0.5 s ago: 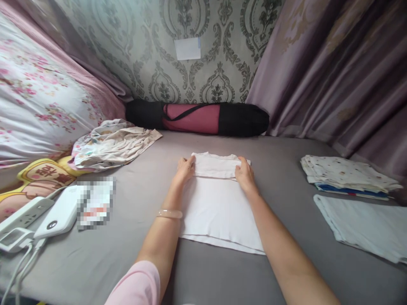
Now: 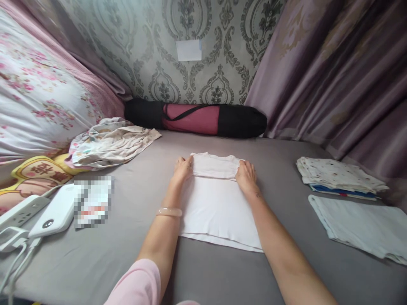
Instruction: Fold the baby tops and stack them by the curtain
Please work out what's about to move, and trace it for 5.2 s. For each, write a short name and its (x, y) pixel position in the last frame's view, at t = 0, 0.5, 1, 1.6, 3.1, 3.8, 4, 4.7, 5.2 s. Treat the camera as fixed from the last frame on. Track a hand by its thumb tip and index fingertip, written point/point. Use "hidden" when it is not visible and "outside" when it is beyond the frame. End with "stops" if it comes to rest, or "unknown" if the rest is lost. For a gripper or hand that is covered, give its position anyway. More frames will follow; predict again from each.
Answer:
left hand: (190, 164)/(192, 157) (202, 160)/(201, 153) (204, 165)/(200, 158) (201, 165)/(197, 158) (191, 187)/(188, 178) (189, 188)/(192, 183) stops
right hand: (242, 169)/(238, 164) (199, 172)/(198, 159) (209, 172)/(212, 162) (229, 174)/(232, 166) (188, 166)/(188, 158) (188, 162)/(189, 155) (190, 162)/(192, 154) (218, 170)/(226, 162) (224, 183)/(228, 171)

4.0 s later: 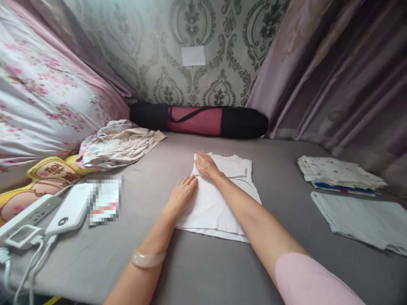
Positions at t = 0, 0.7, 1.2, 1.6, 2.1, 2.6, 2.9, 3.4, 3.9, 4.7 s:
left hand: (196, 187)/(199, 182) (197, 187)/(199, 182) (195, 185)/(197, 183) (190, 182)/(191, 180) (190, 182)/(190, 179) (194, 182)/(190, 178) (194, 183)/(190, 178) (194, 180)/(190, 178) (195, 211)/(194, 200) (179, 224)/(196, 222)
right hand: (197, 162)/(197, 154) (224, 169)/(230, 161) (230, 181)/(233, 170) (247, 221)/(242, 201) (273, 278)/(257, 240) (269, 247)/(254, 221) (265, 251)/(251, 224) (272, 252)/(259, 246) (276, 249)/(266, 238) (275, 238)/(259, 230)

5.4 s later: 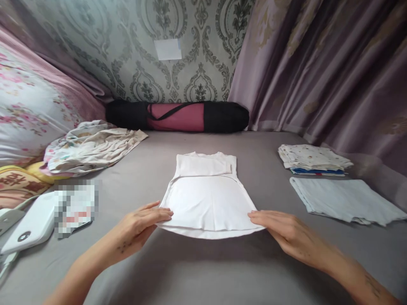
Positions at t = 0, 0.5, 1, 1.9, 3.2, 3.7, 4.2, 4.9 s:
white baby top: (207, 197) (209, 191) (207, 183) (207, 181) stops
left hand: (155, 225)/(173, 220) (165, 197)/(169, 197) (175, 171)/(180, 168) (179, 163)/(176, 160) (171, 192)/(164, 200) (199, 172)/(198, 165) (199, 172)/(195, 164) (198, 174)/(193, 164)
right hand: (271, 226)/(249, 221) (260, 196)/(253, 195) (242, 171)/(236, 166) (239, 164)/(238, 165) (248, 191)/(252, 199) (201, 175)/(199, 166) (204, 173)/(218, 163) (219, 174)/(221, 164)

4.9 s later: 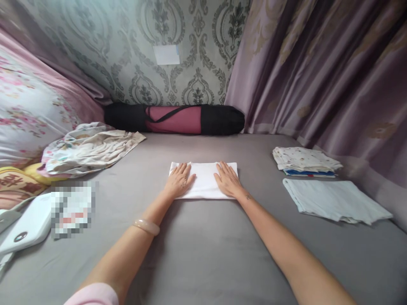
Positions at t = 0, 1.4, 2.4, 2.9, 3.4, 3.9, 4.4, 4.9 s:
left hand: (195, 175)/(190, 165) (170, 175)/(171, 168) (163, 177)/(166, 171) (164, 177)/(167, 173) (183, 177)/(187, 171) (186, 180)/(183, 170) (185, 170)/(183, 169) (188, 166)/(187, 165)
right hand: (215, 174)/(217, 165) (212, 175)/(214, 164) (182, 177)/(187, 167) (171, 177)/(175, 166) (188, 181)/(189, 171) (219, 178)/(221, 168) (224, 167)/(223, 170) (222, 164)/(220, 163)

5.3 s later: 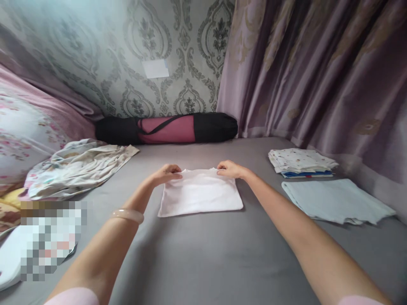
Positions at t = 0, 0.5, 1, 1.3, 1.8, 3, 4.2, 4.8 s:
white baby top: (200, 191) (201, 182) (200, 201) stops
left hand: (183, 176)/(182, 174) (174, 190)/(173, 190) (191, 194)/(195, 189) (192, 196)/(191, 186) (191, 199)/(184, 185) (154, 189)/(161, 184) (183, 193)/(178, 181) (167, 196)/(161, 189)
right hand: (219, 172)/(216, 171) (231, 184)/(224, 184) (202, 193)/(195, 186) (197, 196)/(196, 184) (211, 191)/(208, 182) (164, 200)/(166, 184) (204, 188)/(204, 175) (231, 185)/(226, 180)

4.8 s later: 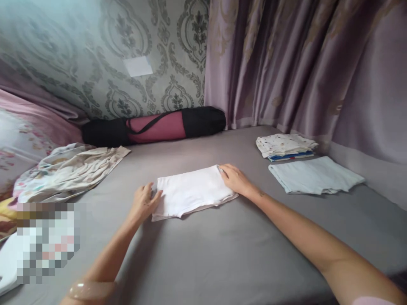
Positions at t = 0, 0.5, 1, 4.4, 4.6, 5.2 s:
left hand: (161, 191)/(156, 185) (168, 193)/(160, 200) unknown
right hand: (221, 173)/(217, 170) (221, 181)/(222, 181) (227, 178)/(225, 180) unknown

